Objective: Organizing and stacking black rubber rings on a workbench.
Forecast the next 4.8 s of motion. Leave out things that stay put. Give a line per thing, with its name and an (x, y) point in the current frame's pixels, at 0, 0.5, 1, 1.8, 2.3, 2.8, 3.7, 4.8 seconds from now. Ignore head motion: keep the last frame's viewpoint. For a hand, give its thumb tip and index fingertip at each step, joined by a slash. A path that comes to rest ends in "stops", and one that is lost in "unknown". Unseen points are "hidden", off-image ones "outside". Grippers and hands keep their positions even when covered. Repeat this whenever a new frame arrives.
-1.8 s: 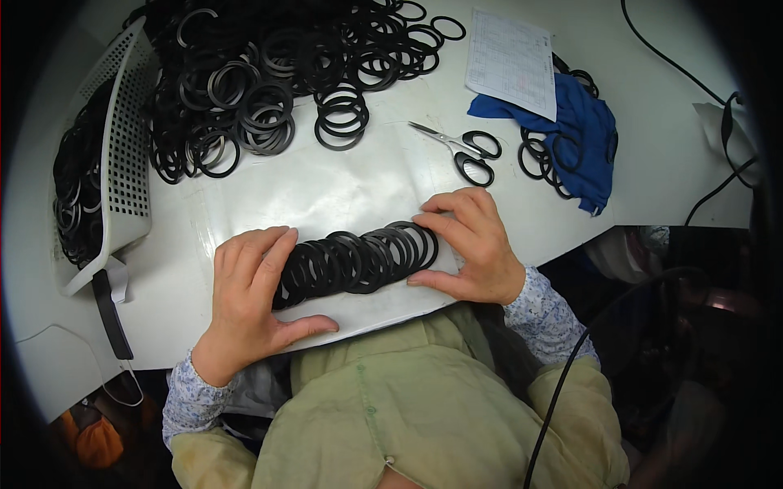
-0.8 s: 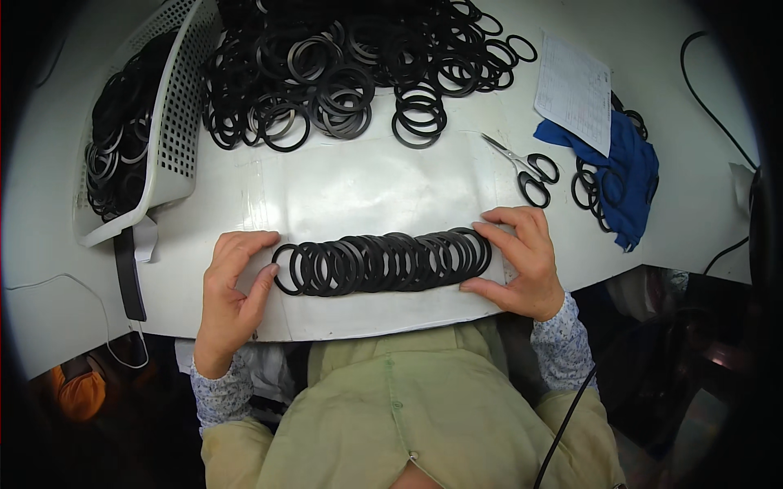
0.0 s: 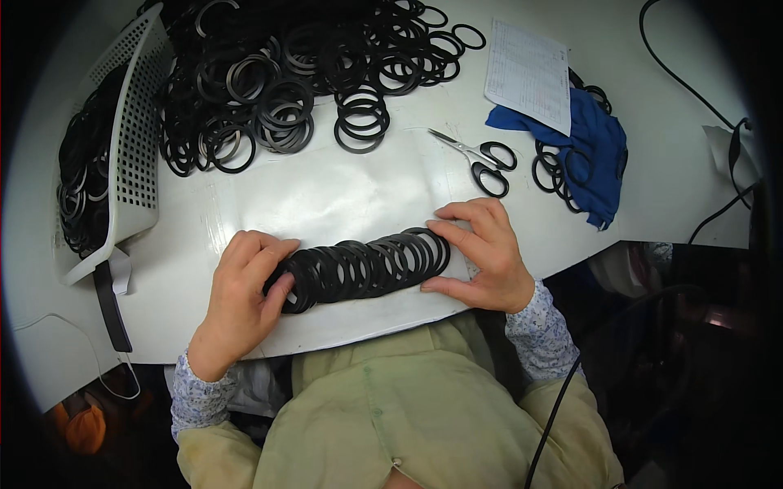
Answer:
bunch of black rubber rings: (358, 269) (366, 269) (348, 260) (343, 243) (340, 246) (337, 265) (369, 265) (355, 265)
left hand: (280, 277)/(291, 247) (282, 278)/(300, 250) (301, 271)/(314, 240) (248, 277)/(238, 247) (243, 280)/(240, 252) (305, 268)/(300, 251) (339, 290)/(327, 226) (243, 249)/(243, 248)
right hand: (430, 281)/(435, 226) (428, 287)/(433, 230) (404, 286)/(370, 253) outside (501, 369)/(505, 329) (351, 254)/(325, 221) (375, 257)/(355, 225) (454, 248)/(448, 215)

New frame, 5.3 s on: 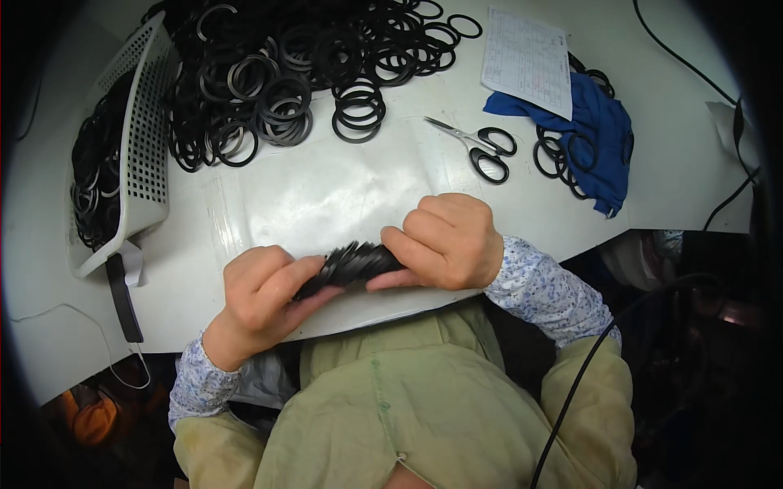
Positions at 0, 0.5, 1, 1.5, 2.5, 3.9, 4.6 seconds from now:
bunch of black rubber rings: (351, 263) (363, 249) (362, 252) (353, 257) (362, 257) (352, 267) (314, 258)
left hand: (325, 293)/(317, 264) (335, 318)/(297, 231) (364, 292)/(362, 220) (251, 280)/(248, 242) (309, 258)/(324, 233) (334, 290)/(325, 224) (214, 265)/(230, 238)
right hand: (383, 279)/(392, 236) (439, 263)/(441, 181) (433, 270)/(419, 196) (472, 239)/(445, 198) (385, 283)/(352, 215) (387, 248)/(367, 236) (410, 235)/(397, 222)

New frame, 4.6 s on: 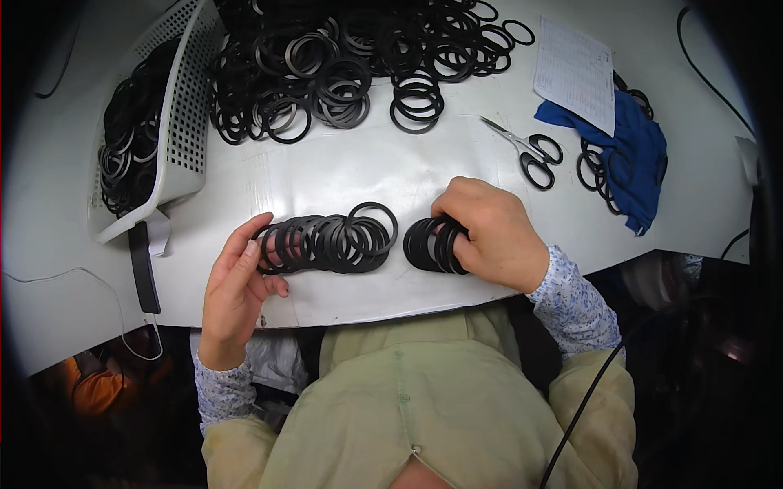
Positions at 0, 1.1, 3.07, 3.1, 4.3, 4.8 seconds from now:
bunch of black rubber rings: (358, 243) (377, 240) (385, 239) (383, 239) (372, 249) (373, 249)
left hand: (251, 240)/(269, 215) (347, 273)/(338, 244) (305, 231)/(289, 184) (301, 236)/(284, 190) (261, 246)/(271, 218) (256, 240)/(269, 220)
right hand: (455, 230)/(444, 216) (416, 223)/(405, 202) (473, 254)/(449, 207) (478, 250)/(457, 203) (465, 232)/(455, 221) (453, 241)/(451, 217)

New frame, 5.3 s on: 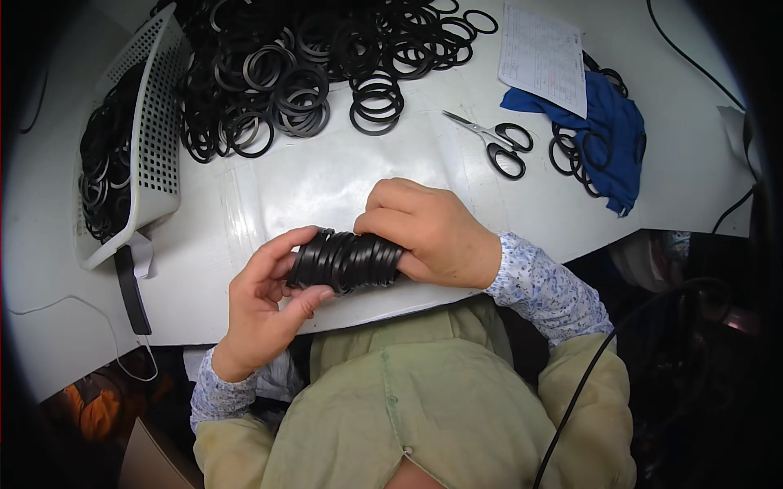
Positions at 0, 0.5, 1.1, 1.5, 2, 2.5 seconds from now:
bunch of black rubber rings: (347, 260) (381, 246) (393, 242) (393, 237) (346, 240) (331, 244)
left hand: (325, 287)/(310, 231) (291, 293)/(283, 252) (313, 269)/(331, 228) (338, 256)/(352, 224) (278, 248)/(242, 196) (249, 260)/(246, 219)
right hand: (382, 253)/(362, 221) (479, 231)/(457, 189) (483, 226)/(455, 191) (457, 238)/(430, 196) (450, 252)/(425, 214) (417, 222)/(399, 201)

